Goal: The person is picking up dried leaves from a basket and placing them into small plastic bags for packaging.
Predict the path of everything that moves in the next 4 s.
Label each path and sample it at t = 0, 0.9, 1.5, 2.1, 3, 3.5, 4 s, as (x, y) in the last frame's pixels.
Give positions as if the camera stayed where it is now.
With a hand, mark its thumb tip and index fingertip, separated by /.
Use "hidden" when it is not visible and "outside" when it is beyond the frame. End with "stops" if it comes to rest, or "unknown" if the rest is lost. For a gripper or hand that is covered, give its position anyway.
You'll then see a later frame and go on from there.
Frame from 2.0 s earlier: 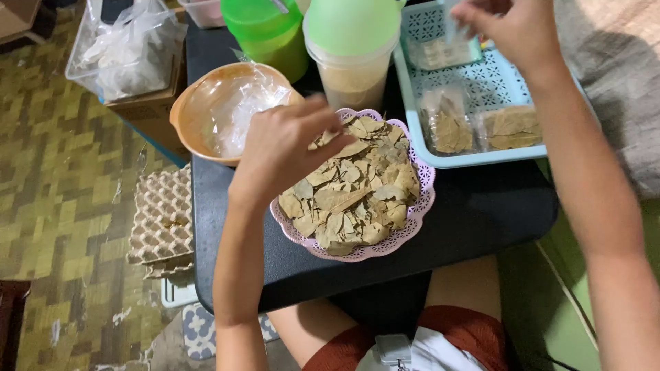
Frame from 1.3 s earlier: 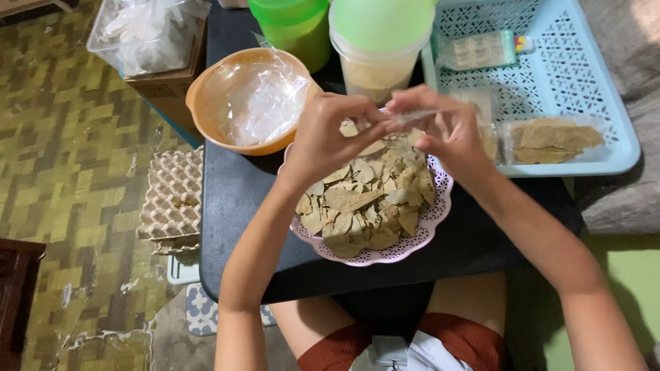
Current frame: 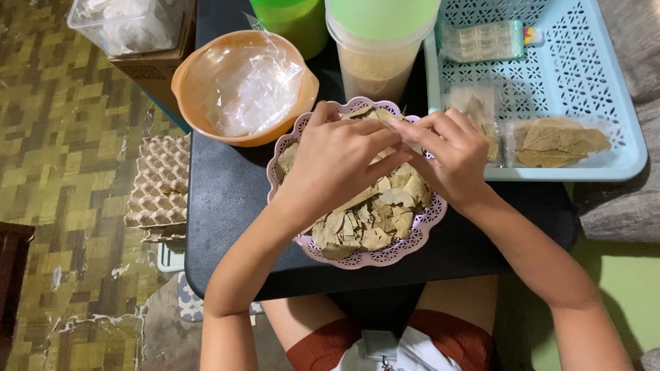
small clear plastic bag: (408, 139) (398, 167) (393, 162) (406, 161) (426, 98) (430, 93) (421, 98)
left hand: (411, 151)/(392, 143) (388, 194)/(394, 170) (388, 172)/(386, 181) (403, 184)/(414, 173) (354, 116)/(357, 105) (347, 157)/(360, 149) (368, 140)/(386, 119)
right hand: (394, 147)/(392, 117) (371, 185)/(368, 132) (373, 188)/(369, 135) (375, 171)/(376, 137) (405, 127)/(421, 86) (410, 124)/(425, 87) (402, 134)/(418, 97)

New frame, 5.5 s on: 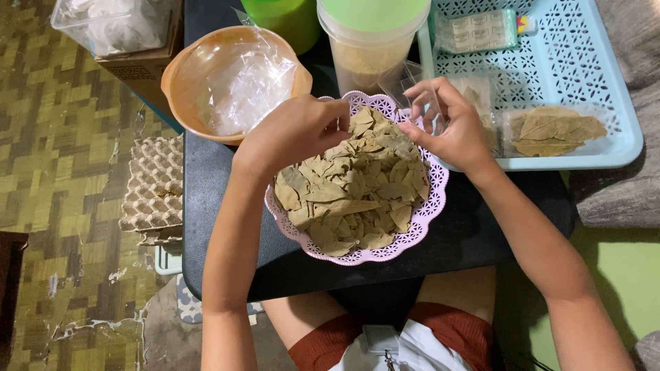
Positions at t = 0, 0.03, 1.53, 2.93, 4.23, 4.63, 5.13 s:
small clear plastic bag: (410, 95) (411, 95) (406, 104) (388, 112) (396, 110) (403, 111) (413, 116)
broad dried bay leaf: hidden hidden hidden (363, 103) (359, 105) (388, 117) (420, 126)
left hand: (346, 140)/(341, 134) (347, 138)/(342, 132) (335, 200)/(339, 180) (359, 96)/(356, 83) (339, 90)/(341, 90) (373, 108)/(378, 101) (390, 134)/(388, 108)
right hand: (400, 128)/(410, 96) (400, 128)/(410, 96) (391, 137)/(403, 99) (399, 136)/(396, 105) (396, 134)/(402, 105) stops

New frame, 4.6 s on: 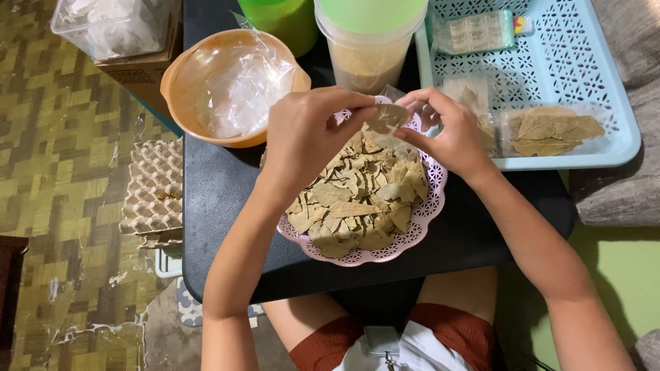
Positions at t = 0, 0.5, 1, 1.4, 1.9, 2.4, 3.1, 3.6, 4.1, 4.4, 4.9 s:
small clear plastic bag: (400, 111) (410, 116) (416, 127) (418, 93) (426, 90) (415, 93) (414, 93) (411, 93) (408, 97) (405, 104) (407, 109)
broad dried bay leaf: (385, 117) (417, 126) (414, 115) (411, 104) (432, 101) (430, 104) (424, 109) (425, 107) (420, 109) (413, 120) (411, 125)
long narrow dried bay leaf: (351, 209) (351, 209) (351, 209) (351, 209) (351, 209) (357, 212) (360, 148) (330, 76) (380, 87) (401, 97) (417, 102)
left hand: (370, 109)/(375, 102) (388, 134)/(385, 109) (391, 140)/(398, 136) (381, 102)/(395, 92) (363, 104)/(346, 88) (368, 217)/(348, 201) (375, 167)/(389, 146) (310, 59)/(316, 56) (359, 91)/(355, 84) (370, 101)/(363, 104) (386, 115)/(393, 100)
right hand: (393, 134)/(400, 108) (390, 131)/(400, 108) (393, 138)/(399, 123) (454, 107)/(444, 62) (447, 95)/(432, 93) (445, 90)/(439, 87) (450, 89)/(433, 82) (443, 90)/(432, 83) (439, 93)/(430, 87) (429, 103)/(424, 101) (422, 103)/(418, 107)

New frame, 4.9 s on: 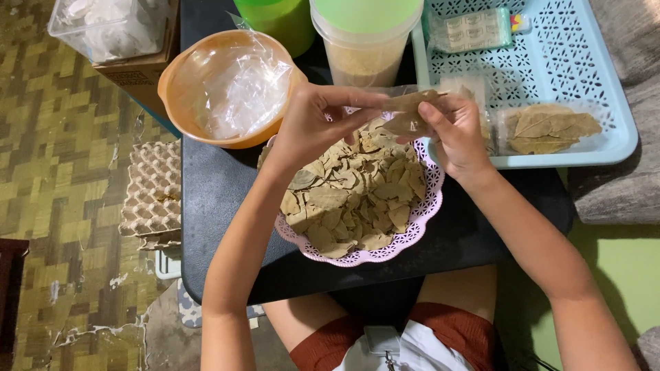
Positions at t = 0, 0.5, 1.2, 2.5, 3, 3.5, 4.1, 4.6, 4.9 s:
small clear plastic bag: (402, 108) (399, 108) (402, 101) (396, 97) (394, 96) (391, 95) (390, 96) (393, 103) (395, 107)
long narrow dried bay leaf: (410, 101) (412, 102) (418, 90) (419, 87) (417, 87) (420, 88) (417, 88) (413, 99) (412, 102)
oval dried bay leaf with stem: hidden hidden hidden hidden (343, 86) (321, 61) (308, 66) (367, 107) (371, 112)
left hand: (380, 114)/(387, 99) (381, 102)/(381, 88) (375, 95)/(396, 84) (327, 155)/(325, 147) (333, 91)/(343, 81) (294, 55)/(307, 43) (284, 46)/(304, 36) (359, 95)/(357, 92) (362, 99)/(358, 98)
right hand: (417, 102)/(413, 106) (409, 108)/(405, 104) (418, 102)/(416, 101) (422, 95)/(420, 94) (425, 103)/(426, 98) (425, 104)/(424, 94) (424, 106)/(422, 97) (417, 114)/(414, 101) (416, 117)/(412, 107)

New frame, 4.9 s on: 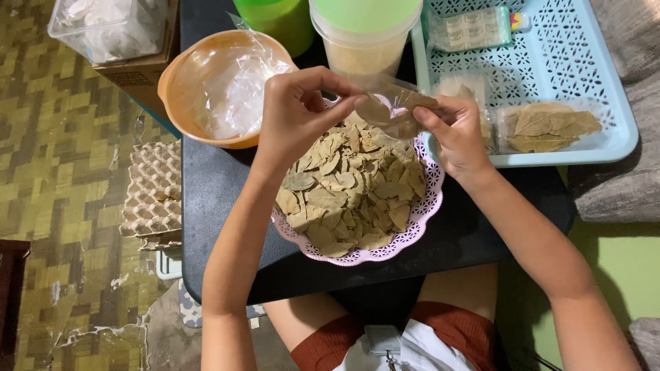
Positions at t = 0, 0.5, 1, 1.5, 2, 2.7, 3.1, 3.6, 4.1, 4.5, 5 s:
small clear plastic bag: (397, 105) (396, 112) (394, 98) (398, 98) (394, 152) (383, 138) (395, 105) (397, 109) (404, 118) (406, 118) (411, 120)
long narrow dried bay leaf: (415, 100) (410, 100) (417, 87) (421, 87) hidden hidden (408, 99) (409, 105) hidden hidden hidden
oval dried bay leaf with stem: (373, 110) (361, 121) (317, 73) (329, 84) (336, 82) (345, 79) (330, 70) (380, 116) (397, 126) hidden hidden
left hand: (364, 97)/(361, 96) (351, 127)/(355, 116) (322, 80)/(313, 84) (346, 95)/(352, 86) (377, 145)/(378, 138) (351, 89)/(360, 72) (314, 65)/(312, 60) (366, 115)/(362, 105) (382, 118)/(373, 115) (385, 107)/(380, 104) (395, 115)/(391, 110)
right hand: (417, 115)/(413, 105) (411, 106)/(414, 100) (425, 104)/(423, 93) (427, 103)/(426, 92) (398, 148)/(393, 146) (399, 131)/(399, 128) (425, 108)/(426, 101) (413, 108)/(414, 106) (402, 114)/(404, 111) (414, 123)/(409, 110) (412, 122)/(405, 115)

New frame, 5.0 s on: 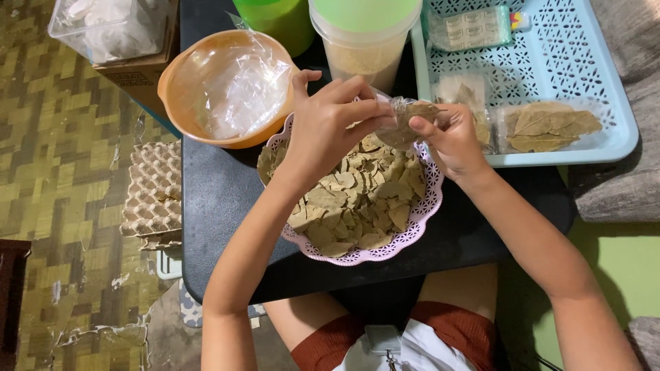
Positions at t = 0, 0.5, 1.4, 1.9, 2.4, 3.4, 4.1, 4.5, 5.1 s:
small clear plastic bag: (408, 120) (404, 114) (403, 115) (391, 105) (412, 83) (407, 85) (392, 103) (393, 110) (401, 115)
small dried bay leaf: hidden hidden hidden hidden hidden (342, 105) (363, 100) (378, 113) (395, 125)
left hand: (393, 115)/(389, 110) (378, 113)/(368, 116) (373, 119)/(377, 125) (363, 105)/(354, 114) (352, 137)/(358, 132) (316, 94)/(332, 90) (343, 89)/(344, 87) (360, 108)/(358, 104) (370, 124)/(367, 129)
right hand: (410, 122)/(403, 114) (417, 117)/(412, 116) (414, 120)/(408, 107) (421, 117)/(415, 110) (446, 83)/(441, 84) (438, 97)/(434, 92) (423, 114)/(417, 107) (418, 117)/(411, 105) (409, 111)/(409, 105)

